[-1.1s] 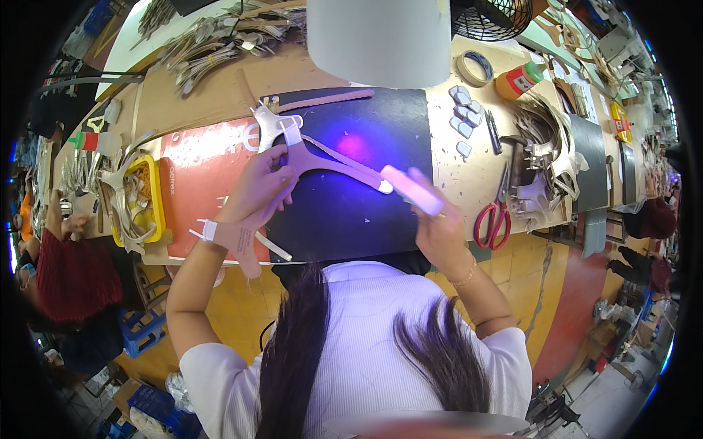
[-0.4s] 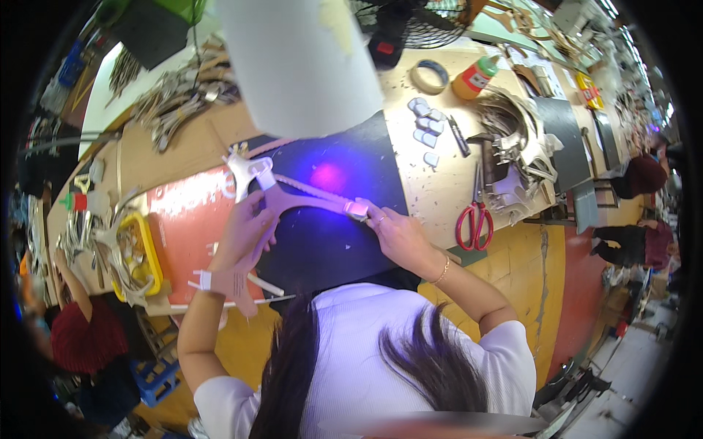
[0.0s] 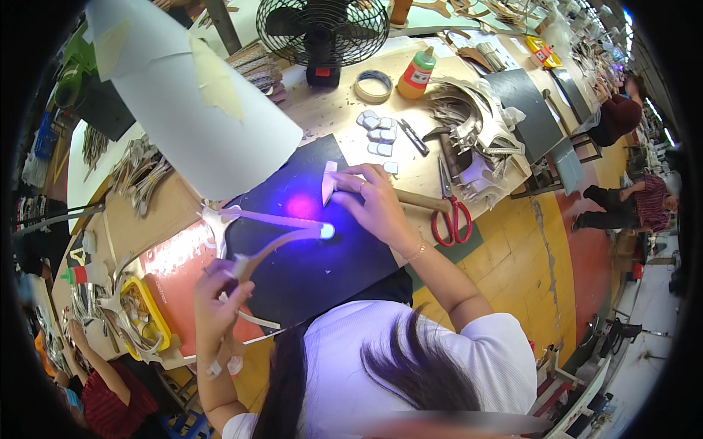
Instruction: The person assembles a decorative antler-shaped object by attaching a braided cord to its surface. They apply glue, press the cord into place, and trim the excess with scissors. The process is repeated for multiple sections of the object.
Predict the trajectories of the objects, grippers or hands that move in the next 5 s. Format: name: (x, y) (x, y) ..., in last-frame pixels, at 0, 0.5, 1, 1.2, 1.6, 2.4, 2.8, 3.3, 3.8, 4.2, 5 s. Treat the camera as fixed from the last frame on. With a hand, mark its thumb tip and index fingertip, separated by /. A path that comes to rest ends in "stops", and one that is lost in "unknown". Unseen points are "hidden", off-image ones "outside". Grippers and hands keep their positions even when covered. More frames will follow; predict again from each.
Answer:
antler-shaped piece with braid attached: (244, 267) (479, 197) (490, 120) hidden hidden hidden hidden hidden hidden hidden hidden
plain silver antler-shaped piece: (220, 238) (220, 238) (220, 238) (222, 263) (240, 255) (248, 255) (248, 255) (248, 255) (248, 255) (246, 248) (245, 244)
braided cord strip: (251, 184) (251, 184) (251, 184) (251, 184) (251, 184) (258, 193) (263, 247) (284, 294) (285, 299) (284, 269) (288, 264)
small gray adhesive patch: (391, 168) (391, 168) (391, 168) (391, 168) (384, 168) (344, 229) (359, 236) (357, 234) (350, 267) (349, 253) (327, 228)
left hand: (250, 283)/(245, 267) (238, 249)/(241, 243) (221, 273)/(209, 266) (223, 270)/(220, 270) (249, 260)/(234, 248) (280, 195)/(282, 179) (286, 248)/(293, 239) (318, 289)/(320, 281) (320, 292)/(320, 282) (318, 257)/(318, 246) (321, 249)/(321, 239)
right hand: (336, 196)/(333, 172) (475, 187)/(450, 169) (504, 129)/(493, 111) (448, 146)/(439, 133) (396, 168)/(390, 163) (344, 231)/(338, 219) (358, 236)/(356, 230) (362, 231)/(362, 228) (355, 253)/(356, 254) (357, 238)/(356, 240) (340, 210)/(341, 212)

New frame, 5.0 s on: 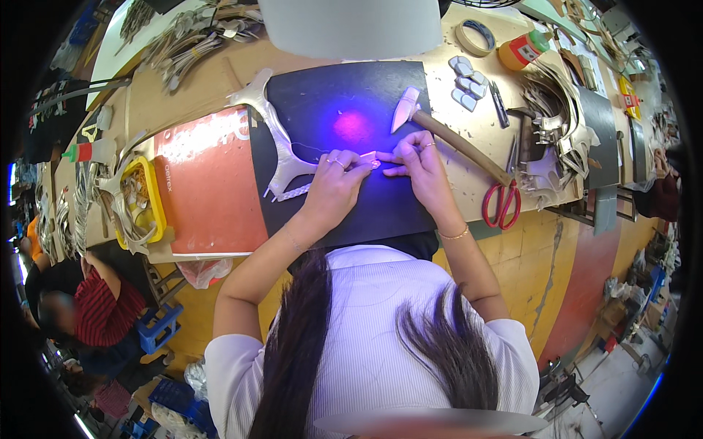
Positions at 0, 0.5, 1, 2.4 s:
right hand: (403, 143)/(401, 146) (401, 143)/(401, 146) (401, 144)/(400, 148) (383, 160)/(381, 153)

